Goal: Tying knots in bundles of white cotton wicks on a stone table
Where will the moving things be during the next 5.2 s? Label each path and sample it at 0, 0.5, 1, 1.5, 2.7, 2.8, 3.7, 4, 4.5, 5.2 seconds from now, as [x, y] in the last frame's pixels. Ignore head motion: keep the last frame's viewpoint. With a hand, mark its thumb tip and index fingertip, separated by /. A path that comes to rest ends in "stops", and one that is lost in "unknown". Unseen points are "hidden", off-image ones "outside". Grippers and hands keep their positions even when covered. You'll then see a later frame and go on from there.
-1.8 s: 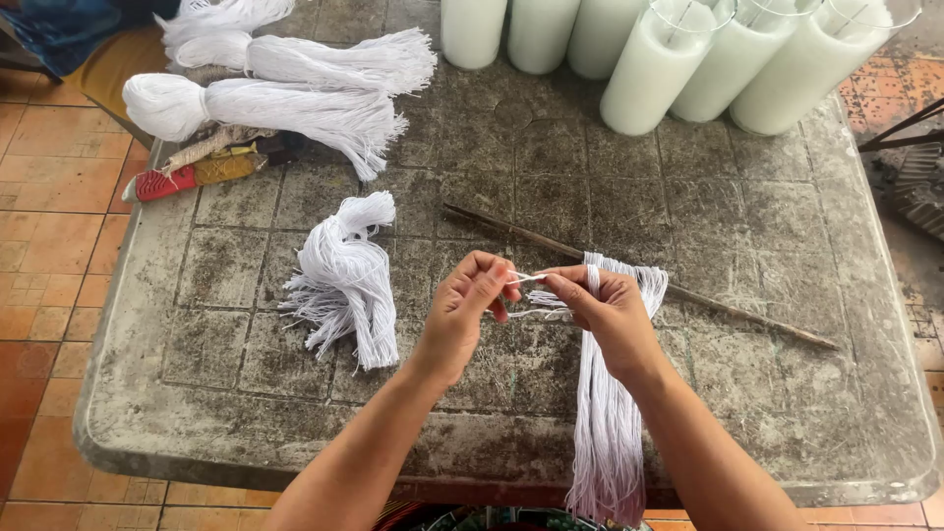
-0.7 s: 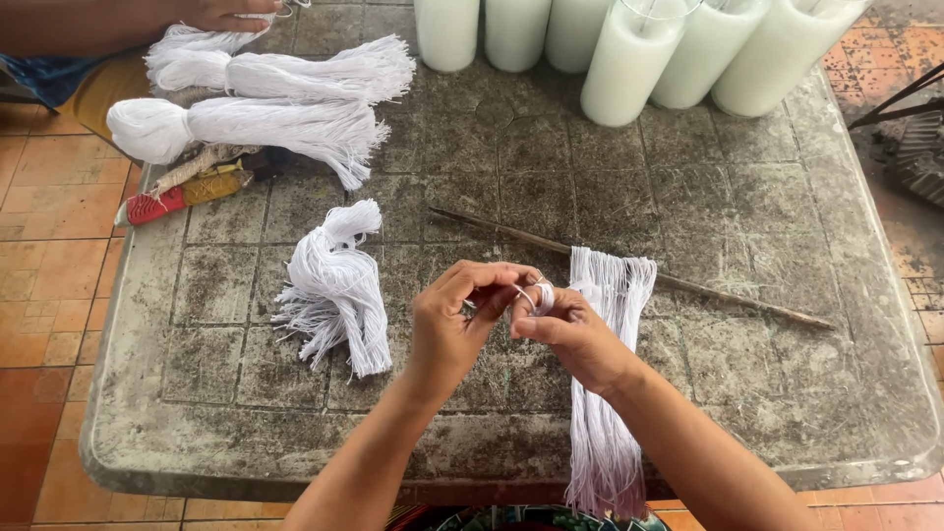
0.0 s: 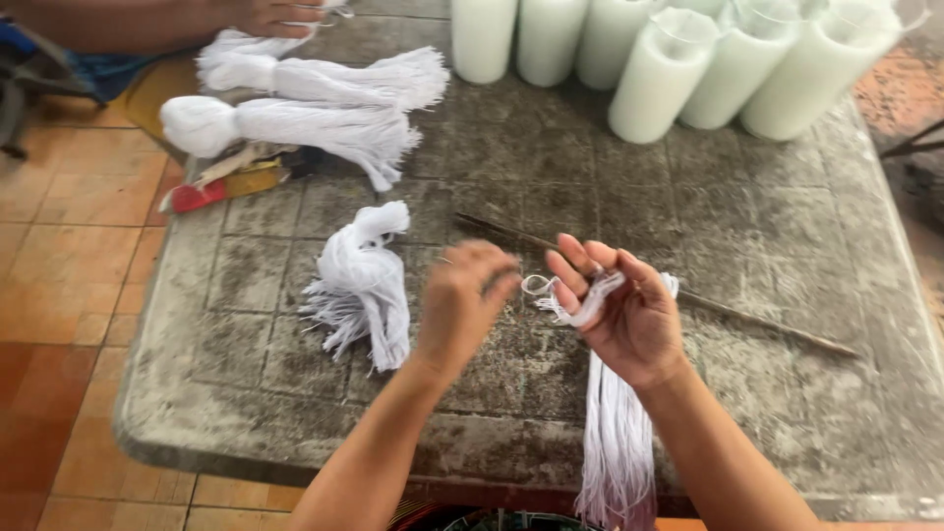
thick tied bundle of white wicks: [361, 286] [398, 287] [467, 281] [458, 278] [418, 294] stops
thin bunch of knotted white wicks: [593, 298] [609, 286] [619, 271] [609, 270] [639, 293] [707, 266] [518, 352] [603, 271] [578, 287] [602, 275]
white cotton wick strand: hidden hidden hidden hidden [547, 384] [584, 274] [484, 360] [526, 295] [538, 280] [556, 271]
left hand: [522, 279]/[515, 265] [442, 267]/[441, 230] [511, 281]/[521, 257] [506, 276]/[513, 255] [562, 329]/[579, 265] [543, 305]/[563, 263] [484, 314]/[481, 313] [487, 304]/[491, 301] [533, 279]/[531, 266] [539, 289]/[540, 323]
right hand: [625, 260]/[586, 243] [599, 260]/[568, 258] [562, 283]/[567, 270] [559, 293]/[560, 278] [564, 303]/[568, 288] [632, 251]/[636, 251] [518, 388]/[527, 376] [550, 291]/[561, 283] [539, 291]/[543, 286] [558, 272]/[562, 270]

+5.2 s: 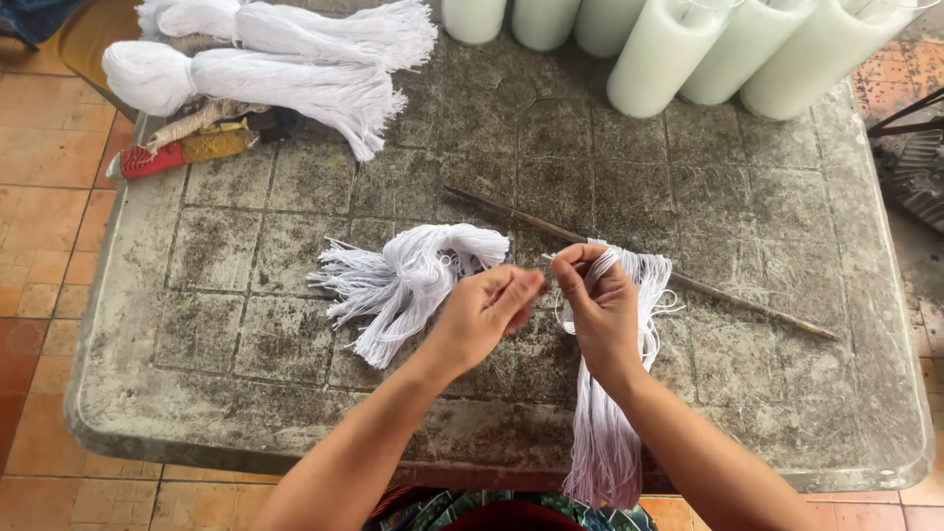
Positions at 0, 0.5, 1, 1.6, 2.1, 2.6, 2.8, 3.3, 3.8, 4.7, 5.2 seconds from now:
thin bunch of knotted white wicks: [600, 265] [586, 265] [587, 281] [580, 280] [581, 279] [699, 250] [713, 247] [721, 248] [595, 282] [649, 284] [622, 304]
white cotton wick strand: [552, 260] [523, 268] [536, 271] [536, 283] [538, 288] [589, 228] [588, 216] [496, 221] [546, 297] [569, 277] [540, 315]
left hand: [534, 280]/[533, 315] [520, 272]/[526, 265] [538, 279]/[535, 302] [539, 296]/[534, 314] [536, 304]/[531, 318] [456, 241]/[466, 221] [434, 227]/[442, 214] [355, 204]/[365, 201] [540, 287]/[544, 282] [548, 318]/[578, 288] [587, 329]/[597, 324]
right hand: [554, 261]/[558, 258] [552, 263]/[554, 260] [547, 274]/[544, 259] [543, 284]/[540, 265] [544, 282]/[544, 266] [713, 206]/[724, 195] [745, 197]/[762, 196] [692, 267]/[684, 282] [534, 306]/[541, 296] [579, 281]/[579, 266] [553, 329]/[551, 316]

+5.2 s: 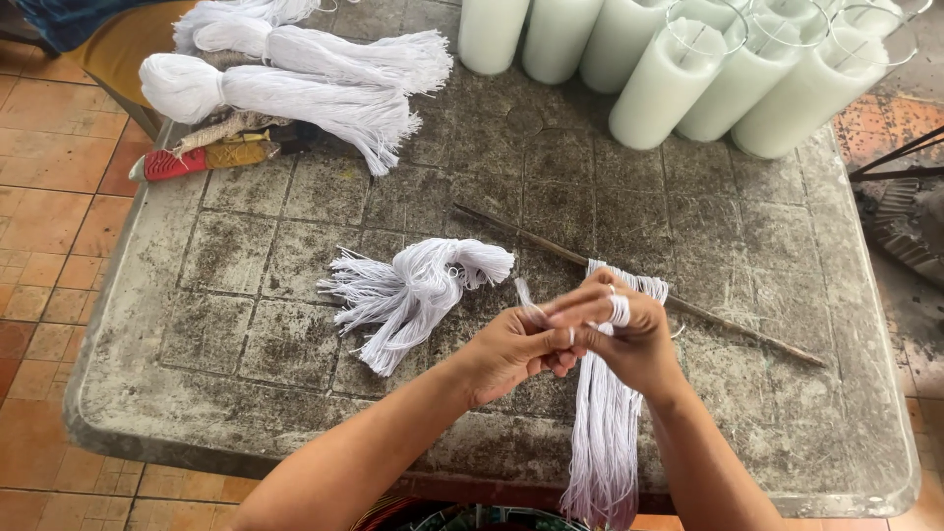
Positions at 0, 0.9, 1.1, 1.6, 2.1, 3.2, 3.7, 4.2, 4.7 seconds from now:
thin bunch of knotted white wicks: [618, 308] [626, 282] [604, 292] [599, 294] [589, 285] [598, 289] [622, 295] [580, 299] [596, 317]
white cotton wick strand: [543, 316] [573, 293] [559, 293] [556, 296] [535, 323] [535, 296] [557, 314] [544, 315] hidden
left hand: [587, 329]/[595, 326] [576, 335]/[563, 327] [550, 300]/[548, 299] [554, 300]/[558, 288] [539, 291]/[538, 294] [525, 286]/[525, 293] [555, 318]/[549, 327] [540, 291]/[546, 287] [571, 320]/[567, 354]
right hand: [554, 331]/[553, 318] [569, 286]/[578, 283] [547, 302]/[554, 295] [557, 294]/[555, 305] [574, 283]/[550, 299] [559, 298]/[550, 289] [565, 291]/[575, 298] [570, 318]/[569, 326] [625, 270]/[595, 266]

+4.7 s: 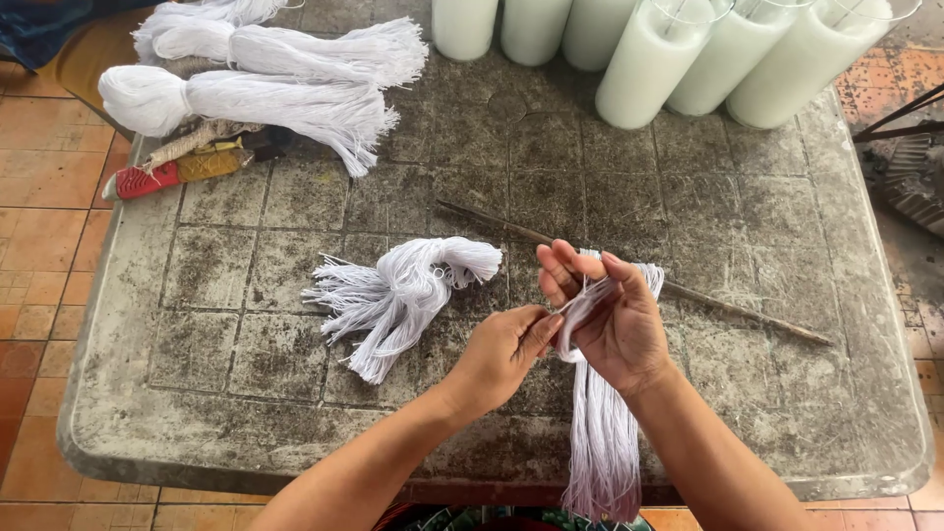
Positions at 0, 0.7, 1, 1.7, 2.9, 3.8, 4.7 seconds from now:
thick tied bundle of white wicks: [397, 296] [397, 296] [397, 296] [420, 293] [386, 280] stops
thin bunch of knotted white wicks: [581, 310] [561, 312] [646, 311] [594, 278] [641, 302] [643, 305] [563, 330]
white cotton wick strand: hidden hidden hidden hidden [562, 267] [557, 248] [515, 314]
left hand: [554, 315]/[553, 350] [545, 331]/[559, 277] [436, 254]/[420, 213] [495, 285]/[494, 261] [462, 287]/[489, 262] [422, 259]/[443, 234] [471, 304]/[446, 300]
right hand: [609, 259]/[576, 256] [641, 243]/[616, 219] [824, 262]/[845, 229] [536, 284]/[544, 280] [652, 245]/[661, 260] [701, 230]/[697, 236] [553, 378]/[546, 363]

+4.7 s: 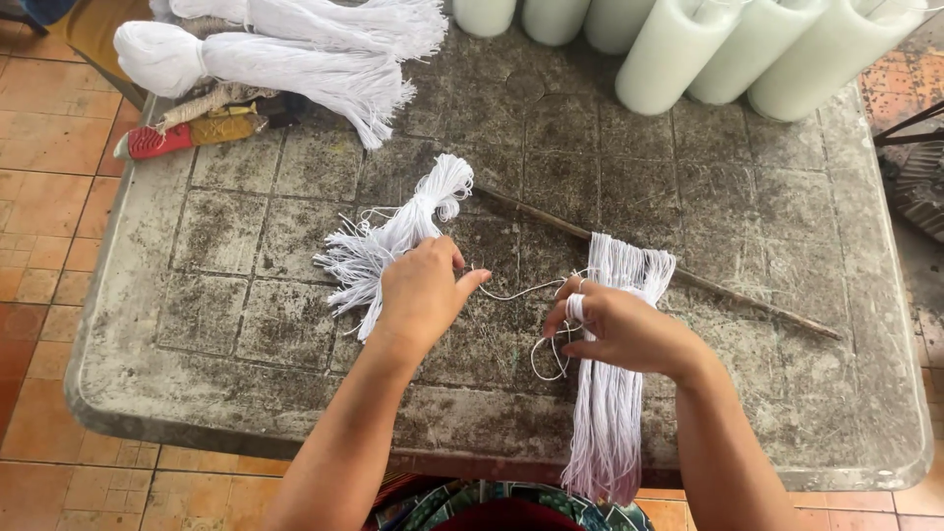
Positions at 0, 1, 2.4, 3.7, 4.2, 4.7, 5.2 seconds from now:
thin bunch of knotted white wicks: [577, 308] [590, 262] [588, 279] [601, 248] [564, 274] [598, 256] [611, 259]
white cotton wick strand: [528, 291] [560, 301] [547, 280] [536, 317] [533, 282] [541, 257] [565, 288]
left hand: [483, 279]/[458, 275] [552, 282]/[553, 250] [545, 275]/[539, 242] [516, 287]/[505, 286] [527, 258]/[525, 270] [532, 264]/[515, 291] [570, 284]/[565, 277]
right hand: [565, 356]/[558, 340] [573, 259]/[568, 258] [536, 292]/[544, 287] [590, 243]/[564, 281] [524, 299]/[527, 284] [565, 261]/[565, 263] [574, 260]/[568, 260]

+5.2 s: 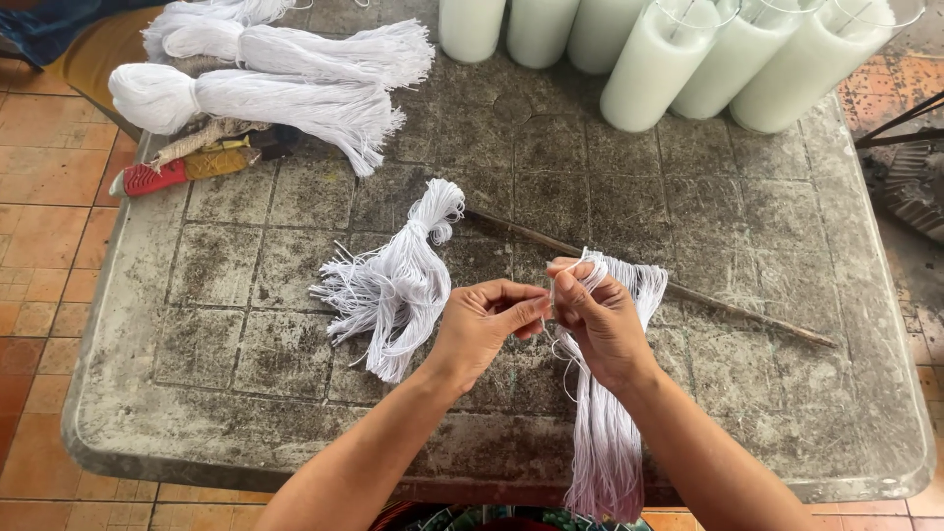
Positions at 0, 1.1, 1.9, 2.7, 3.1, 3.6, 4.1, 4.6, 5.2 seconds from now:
thin bunch of knotted white wicks: [594, 276] [588, 279] [588, 283] [662, 283] [633, 282] [610, 274] [625, 286] [592, 294] [602, 281]
white cotton wick strand: [550, 307] [535, 288] [541, 332] [552, 240] [486, 263] [518, 306] [550, 289] [508, 312] [546, 297]
left hand: [554, 303]/[549, 296] [524, 299]/[522, 295] [537, 302]/[532, 293] [397, 229]/[409, 237] [362, 221]/[366, 222] [485, 280]/[481, 272] [555, 322]/[558, 325] [538, 316]/[544, 302] [555, 321]/[534, 321]
right hand: [558, 278]/[553, 278] [553, 279]/[546, 285] [542, 285]/[541, 283] [717, 224]/[713, 226] [595, 310]/[590, 306] [540, 328]/[560, 268] [558, 284]/[560, 274] [546, 327]/[547, 316] [545, 296]/[555, 290]

